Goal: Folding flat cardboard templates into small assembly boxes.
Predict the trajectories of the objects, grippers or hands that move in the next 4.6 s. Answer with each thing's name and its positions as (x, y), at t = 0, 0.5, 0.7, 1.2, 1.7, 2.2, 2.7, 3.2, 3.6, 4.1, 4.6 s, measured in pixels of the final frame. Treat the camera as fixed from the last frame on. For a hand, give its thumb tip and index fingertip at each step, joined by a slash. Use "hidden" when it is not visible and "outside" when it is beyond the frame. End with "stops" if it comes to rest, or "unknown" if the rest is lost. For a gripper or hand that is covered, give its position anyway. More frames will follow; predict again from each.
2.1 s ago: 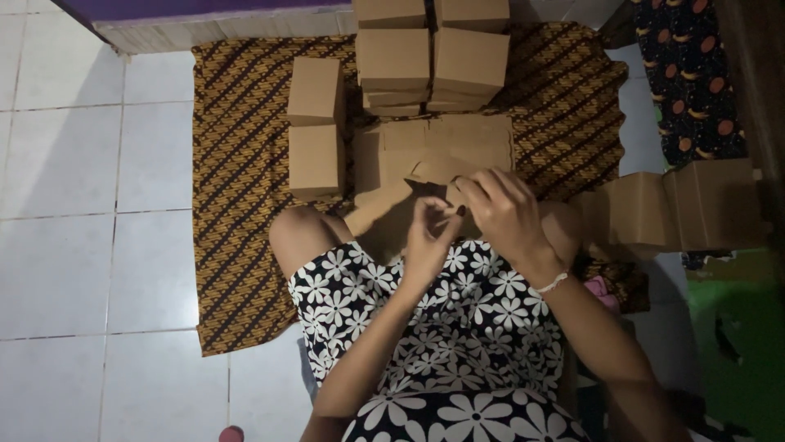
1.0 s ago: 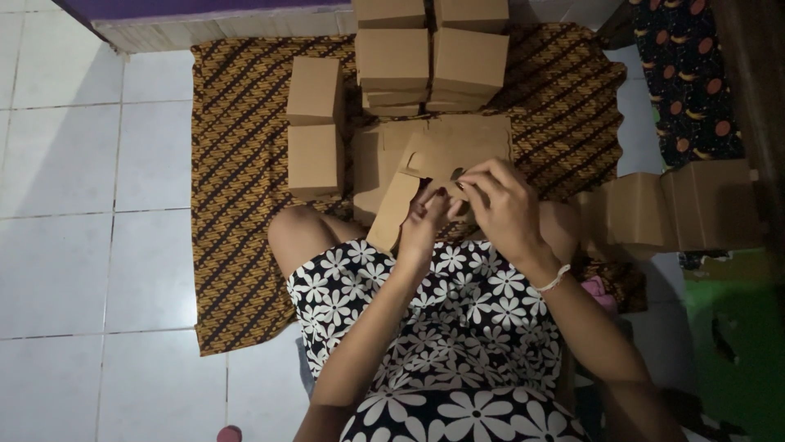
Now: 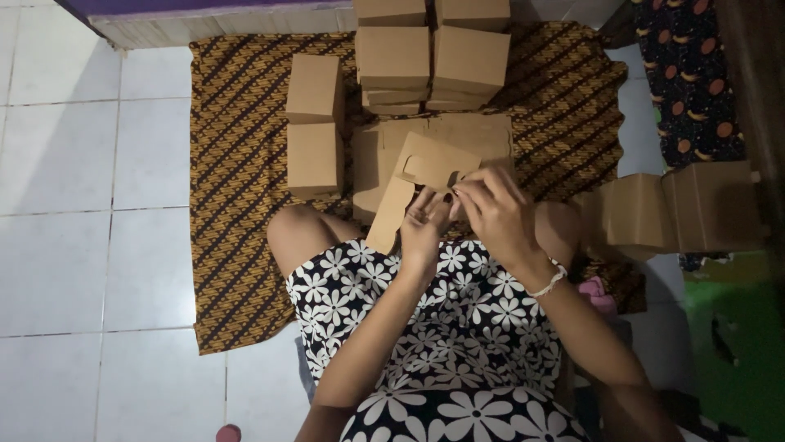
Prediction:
brown folding cardboard box: (427, 187) (427, 186) (425, 187) (415, 188) (424, 187) (449, 117) (426, 141) (457, 144) (452, 154) (449, 161) (429, 175)
left hand: (448, 206)/(437, 182) (445, 204)/(434, 182) (445, 203)/(436, 182) (438, 195)/(432, 182) (456, 199)/(446, 178) (460, 227)/(442, 203) (405, 199)/(351, 185) (396, 205)/(364, 179) (405, 202)/(369, 169) (409, 201)/(374, 168) (406, 184)/(366, 151)
right hand: (458, 186)/(461, 186) (456, 187)/(462, 190) (455, 190)/(461, 194) (459, 207)/(447, 196) (468, 203)/(460, 158) (488, 163)/(509, 155) (444, 207)/(485, 154) (501, 159)/(509, 132) (505, 150)/(531, 118) (506, 169)/(520, 138) (482, 190)/(462, 168)

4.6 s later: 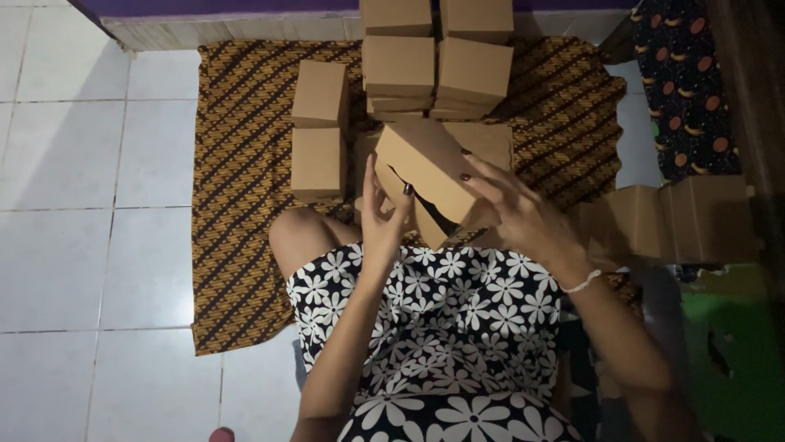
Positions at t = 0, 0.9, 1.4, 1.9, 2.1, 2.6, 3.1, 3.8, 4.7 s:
brown folding cardboard box: (434, 179) (432, 176) (426, 185) (432, 188) (435, 186) (424, 188) (421, 193) (421, 211) (359, 145)
left hand: (412, 188)/(373, 154) (418, 193)/(378, 157) (428, 208)/(374, 174) (432, 214)/(415, 195) (433, 215)/(416, 197) (423, 206)/(402, 186) (407, 246)/(365, 190) (389, 212)/(358, 177) (323, 231)/(292, 214)
right hand: (486, 197)/(468, 174) (456, 225)/(456, 185) (451, 229)/(473, 175) (466, 220)/(485, 173) (480, 213)/(488, 168) (463, 232)/(470, 180) (430, 252)/(456, 189) (441, 254)/(427, 240) (378, 155)/(401, 141)

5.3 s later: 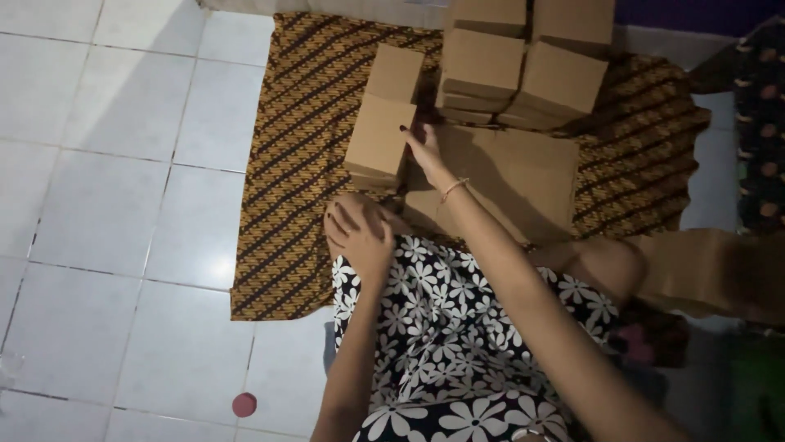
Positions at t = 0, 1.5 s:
right hand: (403, 128)/(423, 123) (447, 166)/(467, 156)

